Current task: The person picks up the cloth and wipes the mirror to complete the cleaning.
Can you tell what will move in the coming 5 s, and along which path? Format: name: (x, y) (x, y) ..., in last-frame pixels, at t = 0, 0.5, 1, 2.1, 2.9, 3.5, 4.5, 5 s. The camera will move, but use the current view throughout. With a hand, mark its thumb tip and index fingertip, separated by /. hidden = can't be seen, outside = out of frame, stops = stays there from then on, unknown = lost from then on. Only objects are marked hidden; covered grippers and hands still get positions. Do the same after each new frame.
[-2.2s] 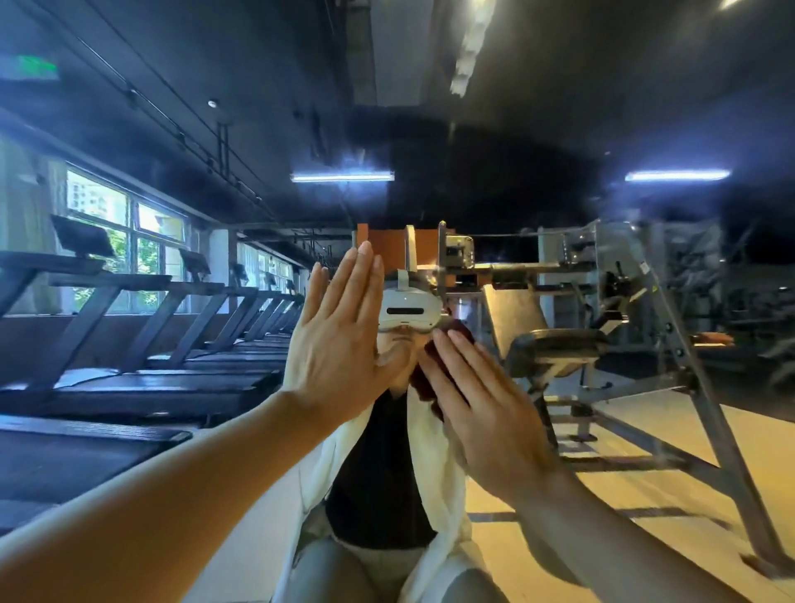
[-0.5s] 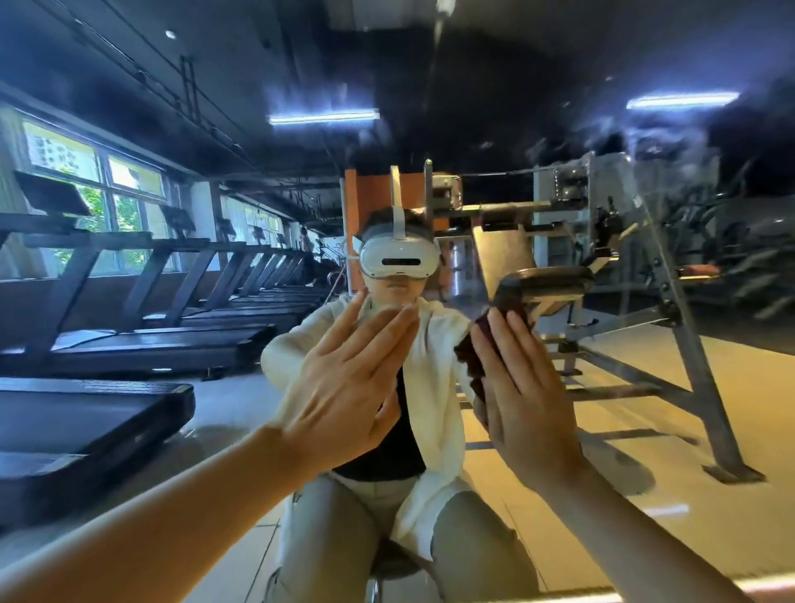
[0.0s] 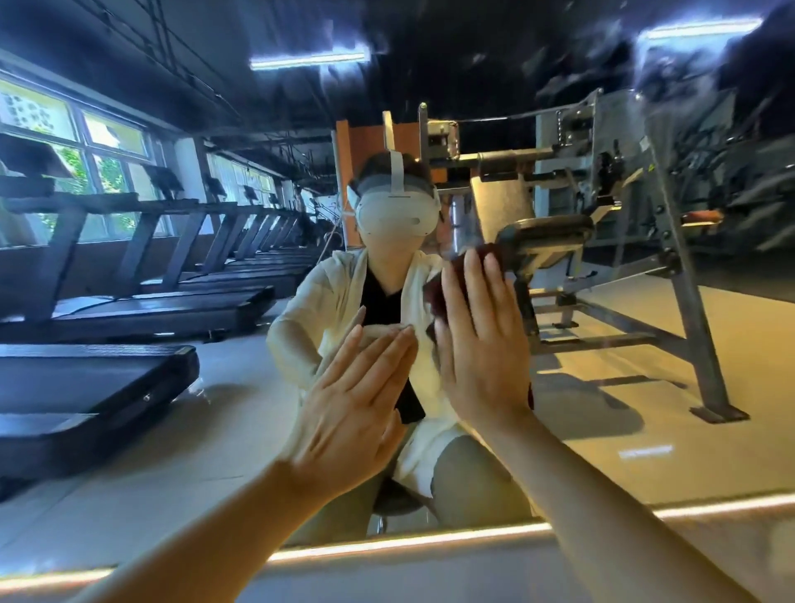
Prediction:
dark maroon cloth: (462, 288) (445, 336) (341, 26) outside outside (525, 163) (588, 84) outside
left hand: (396, 400)/(412, 334) (388, 444)/(408, 381) (240, 217)/(224, 152) (158, 68)/outside (480, 118)/(454, 12) (504, 171)/(450, 89) (493, 180)/(449, 91) (415, 136)/(392, 49)
right hand: (446, 310)/(457, 260) (434, 367)/(422, 317) (312, 30)/outside outside outside (519, 193)/(519, 134) (575, 109)/(593, 52) outside

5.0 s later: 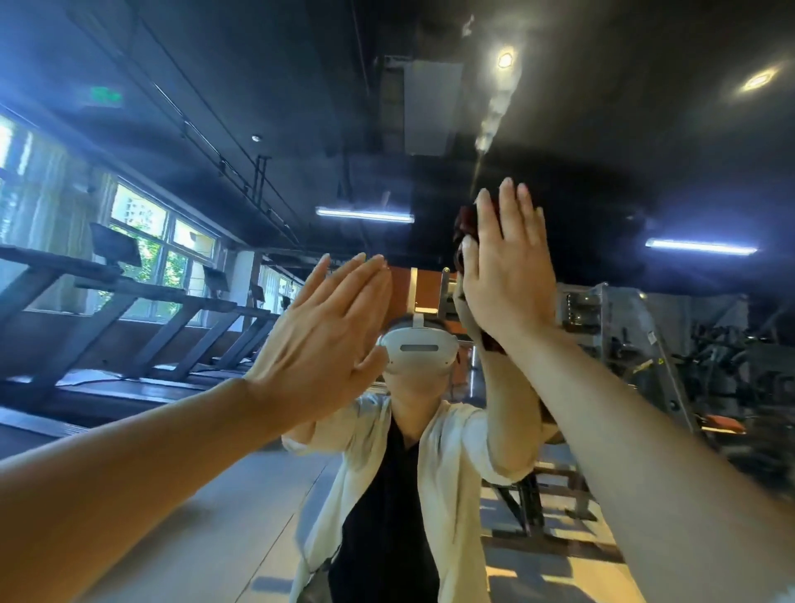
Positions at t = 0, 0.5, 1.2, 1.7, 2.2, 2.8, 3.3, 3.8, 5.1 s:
dark maroon cloth: (482, 242) (469, 266) (371, 205) (420, 268) (532, 396) (579, 426) outside outside (300, 403)
left hand: (385, 343)/(380, 275) (366, 352)/(371, 287) (298, 309)/(267, 245) (367, 401)/(337, 316) (404, 540)/(381, 424) outside/(483, 577) outside outside (206, 475)/(212, 413)
right hand: (473, 234)/(489, 195) (463, 273)/(475, 232) (335, 204)/(363, 171) (418, 287)/(413, 246) (521, 416)/(531, 368) (577, 447)/(582, 396) outside outside (301, 434)/(286, 383)

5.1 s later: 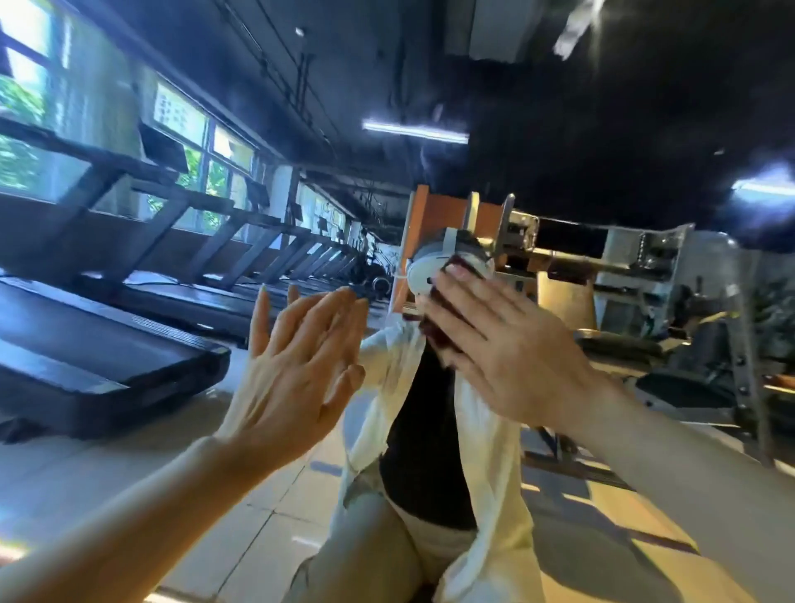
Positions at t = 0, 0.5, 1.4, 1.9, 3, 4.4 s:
dark maroon cloth: (452, 303) (389, 271) (666, 79) outside outside outside
left hand: (363, 362)/(360, 305) (370, 307)/(370, 232) (542, 233)/(555, 151) (703, 212)/(698, 132) outside outside
right hand: (453, 335)/(437, 282) (403, 304)/(382, 253) (656, 81)/(665, 30) outside outside outside

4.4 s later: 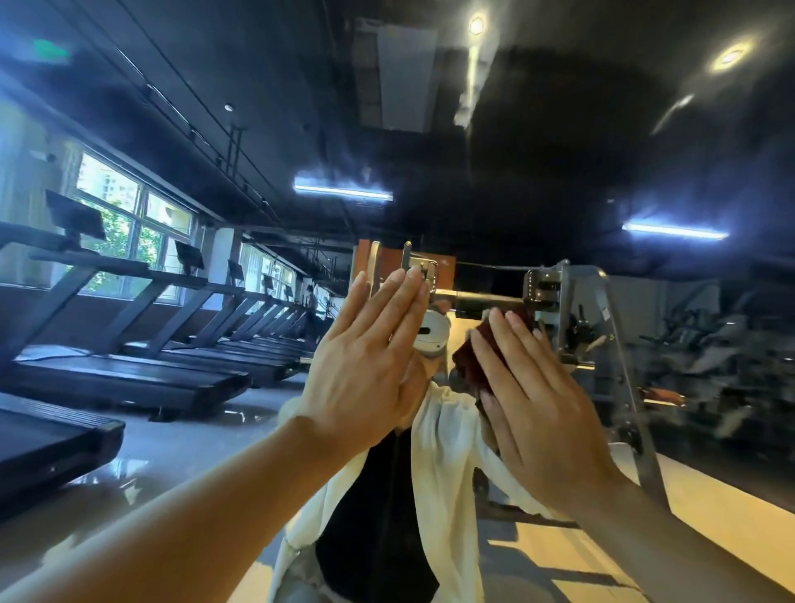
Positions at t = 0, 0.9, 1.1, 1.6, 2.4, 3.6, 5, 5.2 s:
dark maroon cloth: (489, 353) (460, 230) (425, 338) (417, 220) (645, 216) (609, 548) outside outside
left hand: (424, 338)/(421, 280) (351, 311)/(363, 254) (350, 318)/(360, 259) (308, 282)/(304, 224) (462, 301)/(455, 243) outside/(546, 518) outside outside
right hand: (486, 377)/(483, 324) (450, 239)/(459, 195) (414, 373)/(407, 318) (388, 236)/(417, 196) (648, 196)/(675, 159) (596, 591)/(593, 520) outside outside

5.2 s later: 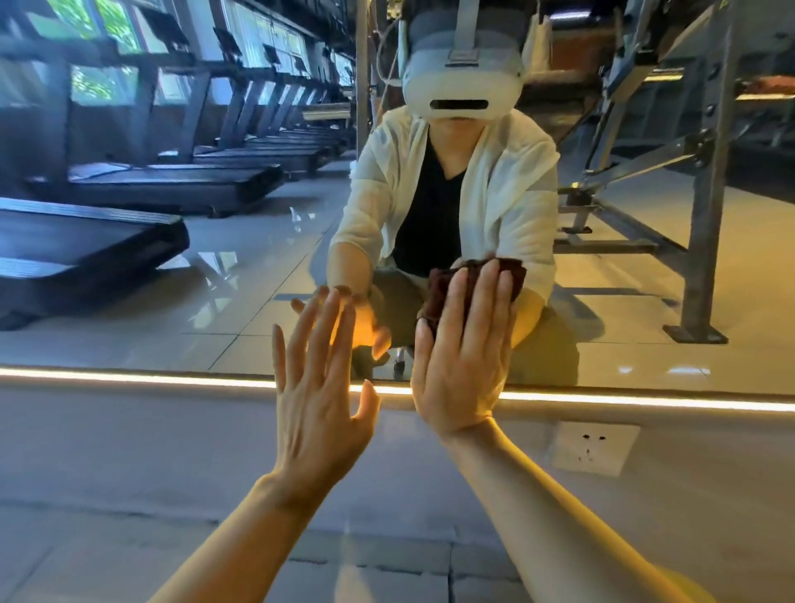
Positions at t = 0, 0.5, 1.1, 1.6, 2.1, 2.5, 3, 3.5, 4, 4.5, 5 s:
dark maroon cloth: (470, 293) (307, 320) (250, 360) (317, 316) (259, 83) (265, 140) outside outside outside outside outside
left hand: (365, 373)/(341, 298) (269, 416)/(255, 360) (257, 344)/(183, 303) (370, 317)/(334, 268) (321, 111)/(296, 21) (327, 172)/(321, 89) outside outside outside outside unknown
right hand: (430, 314)/(472, 267) (299, 342)/(287, 304) (313, 353)/(299, 332) (411, 347)/(396, 291) (386, 227)/(394, 149) (366, 144)/(395, 40) (400, 60)/outside outside outside outside outside

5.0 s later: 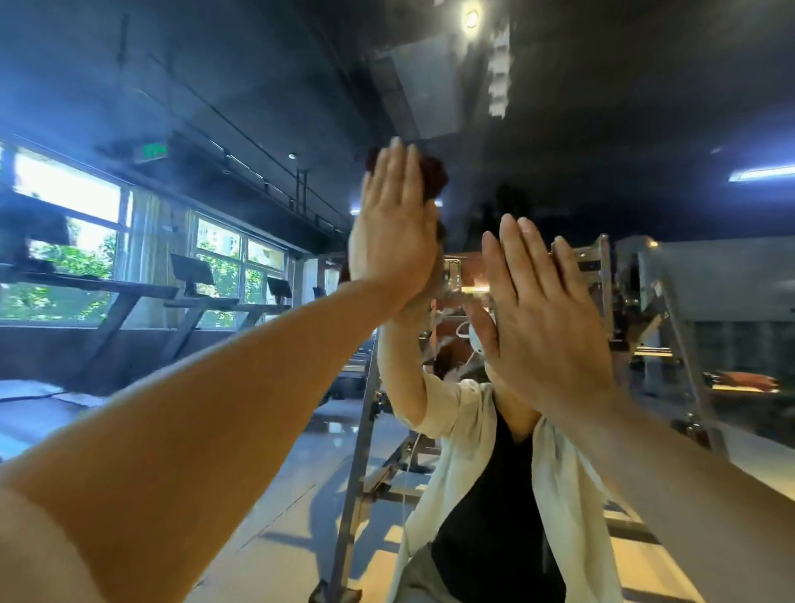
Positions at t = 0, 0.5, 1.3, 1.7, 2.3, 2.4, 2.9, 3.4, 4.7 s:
dark maroon cloth: (402, 189) (425, 425) (445, 392) (467, 540) (481, 217) (509, 289) (476, 149) (478, 97) (576, 308)
left hand: (421, 198)/(401, 147) (451, 451)/(451, 392) (478, 418)/(466, 364) (489, 583)/(483, 514) (503, 230)/(485, 178) (534, 321)/(530, 261) (503, 164)/(488, 106) (504, 98)/(481, 45) (600, 339)/(589, 280)
right hand: (470, 292)/(499, 227) (487, 359)/(505, 289) (532, 434)/(522, 379) (537, 508)/(532, 444) (596, 268)/(607, 208) (583, 252)/(589, 196) (581, 151)/(622, 90) (625, 172)/(645, 116) (635, 419)/(663, 345)

